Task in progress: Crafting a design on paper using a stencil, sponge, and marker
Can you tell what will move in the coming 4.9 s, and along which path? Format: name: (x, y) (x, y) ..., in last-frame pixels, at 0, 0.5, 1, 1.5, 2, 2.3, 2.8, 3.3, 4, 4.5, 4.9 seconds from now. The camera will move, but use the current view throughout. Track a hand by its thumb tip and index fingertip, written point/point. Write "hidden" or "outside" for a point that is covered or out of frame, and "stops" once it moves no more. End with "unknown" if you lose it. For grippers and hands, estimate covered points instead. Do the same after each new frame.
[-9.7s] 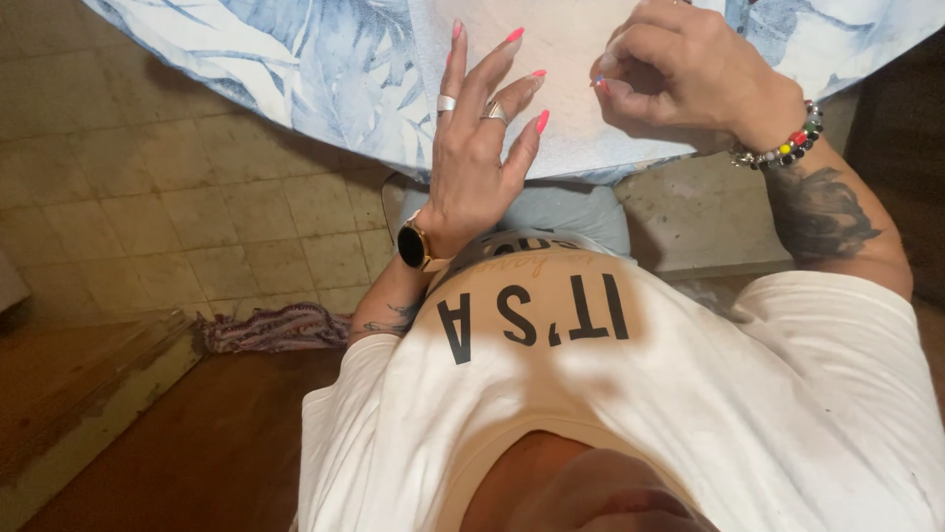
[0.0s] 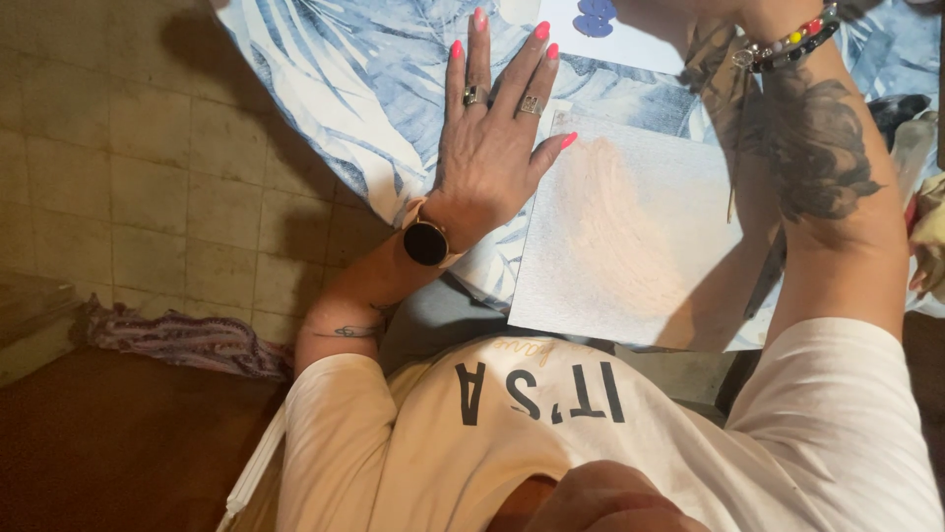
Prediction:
small blue-stained sponge piece: hidden hidden hidden (733, 352) (727, 378) (717, 355) (707, 344) (735, 320) (706, 288) (686, 271) (662, 263)
left hand: (572, 135)/(554, 46) (576, 130)/(558, 39) (633, 181)/(651, 131) (740, 390)/(724, 360) (728, 390)/(716, 370) (724, 389)/(685, 360) (713, 382)/(661, 355) (740, 356)/(692, 338) (698, 293)/(714, 288) (668, 278)/(678, 272) (636, 285)/(654, 266)

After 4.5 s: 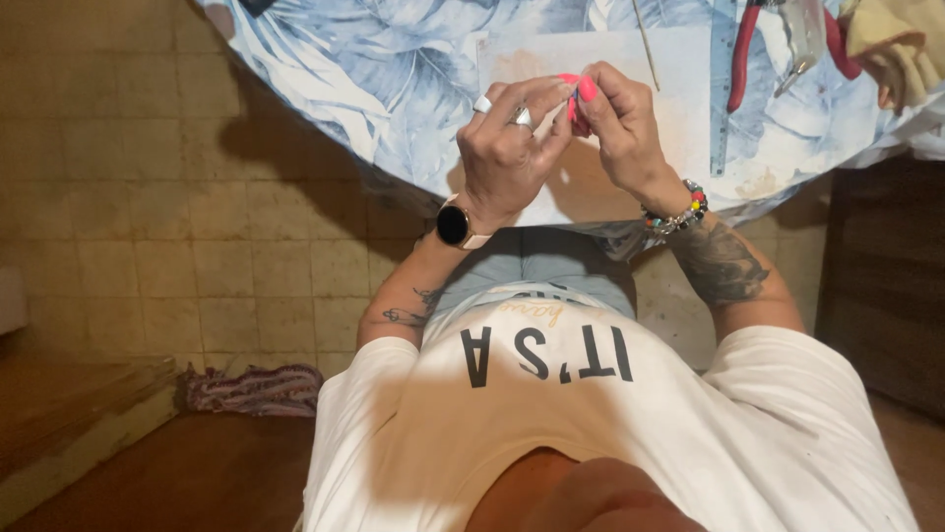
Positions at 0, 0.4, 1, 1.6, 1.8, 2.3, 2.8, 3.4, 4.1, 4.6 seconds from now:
small blue-stained sponge piece: (576, 93) (565, 103) hidden hidden hidden hidden hidden (587, 108) (589, 126) (581, 132)
left hand: (562, 102)/(566, 93) (548, 126)/(545, 94) (570, 211)/(569, 173) (570, 217)/(569, 173) (569, 219)/(568, 174) (567, 225)/(569, 173) (574, 230)/(566, 175) (583, 137)/(583, 100) (582, 140)/(581, 126) (574, 145)/(578, 126)
right hand: (582, 89)/(580, 118) (569, 97)/(574, 124) (541, 84)/(557, 95) (549, 102)/(551, 113) (538, 92)/(548, 102) (561, 131)/(571, 136) (625, 173)/(637, 170) (595, 99)/(583, 120) (599, 119)/(569, 143) (589, 125)/(570, 148)

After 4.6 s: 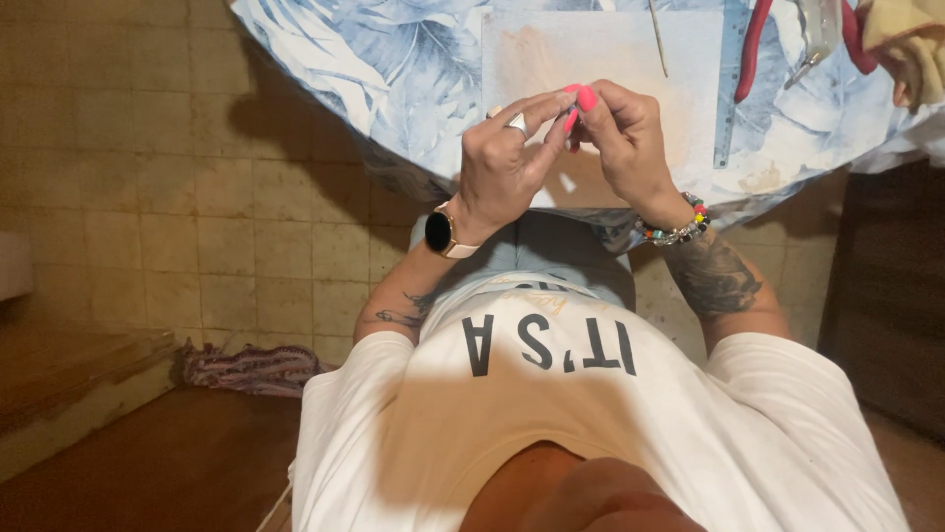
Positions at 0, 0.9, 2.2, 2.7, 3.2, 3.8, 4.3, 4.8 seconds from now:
small blue-stained sponge piece: (574, 105) (570, 104) hidden hidden hidden (566, 143) (564, 148) (562, 151)
left hand: (567, 118)/(571, 98) (559, 120)/(561, 105) (548, 187)/(540, 150) (549, 193)/(542, 152) (546, 175)/(548, 140) (555, 158)/(558, 139) stops
right hand: (582, 97)/(563, 124) (575, 88)/(571, 118) (580, 142)/(591, 149) (534, 123)/(557, 119) (625, 121)/(633, 146) (573, 136)/(573, 168) (573, 148)/(561, 166) (572, 148)/(564, 172)

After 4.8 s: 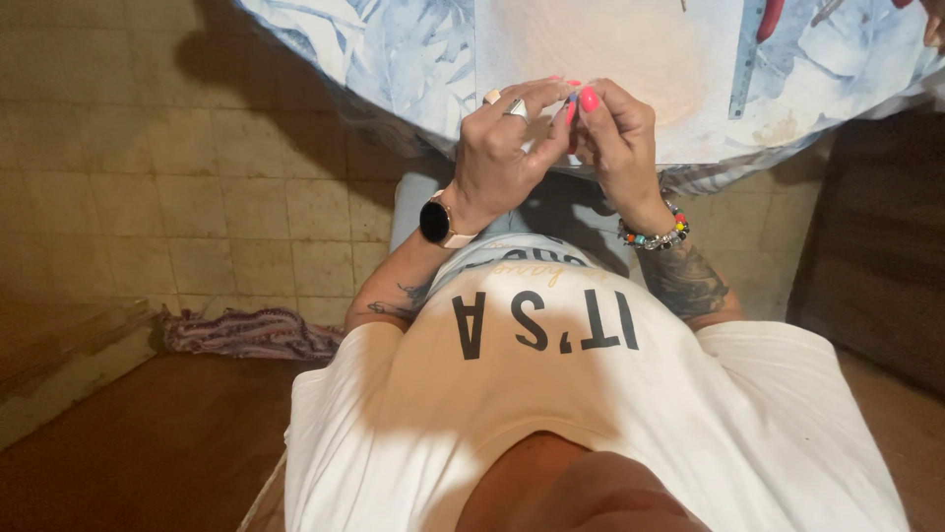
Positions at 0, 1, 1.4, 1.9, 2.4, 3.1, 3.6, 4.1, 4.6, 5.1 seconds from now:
left hand: (564, 108)/(570, 90) (563, 115)/(565, 87) (553, 154)/(547, 110) (547, 160)/(541, 109) (538, 164)/(542, 111) (538, 161)/(541, 107) (548, 177)/(539, 106) (572, 142)/(565, 92) (569, 112)/(574, 92) (564, 112)/(575, 91)
right hand: (585, 95)/(575, 124) (576, 99)/(559, 110) (620, 103)/(636, 111) (584, 65)/(609, 73) (586, 75)/(616, 81) (562, 51)/(596, 61) (530, 31)/(544, 42) (649, 69)/(672, 100) (589, 92)/(568, 117) (584, 101)/(571, 131)

